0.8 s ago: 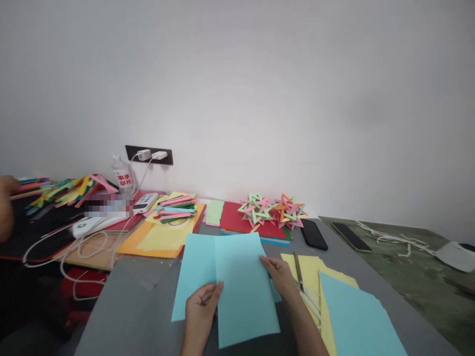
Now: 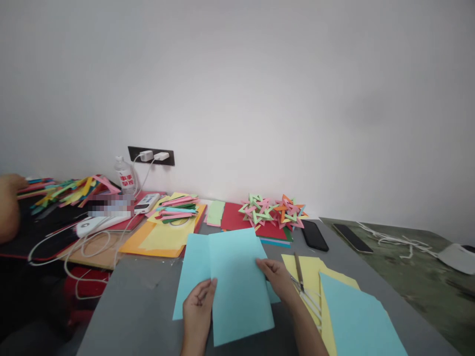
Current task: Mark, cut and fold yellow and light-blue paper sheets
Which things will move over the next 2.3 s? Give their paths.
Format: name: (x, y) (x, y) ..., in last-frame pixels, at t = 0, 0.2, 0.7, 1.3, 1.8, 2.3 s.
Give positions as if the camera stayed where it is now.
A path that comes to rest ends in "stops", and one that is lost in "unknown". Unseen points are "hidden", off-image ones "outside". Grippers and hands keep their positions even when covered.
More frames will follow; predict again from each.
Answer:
light-blue paper sheet: (239, 285) (241, 277) (242, 270) (239, 266) (238, 269) (236, 274)

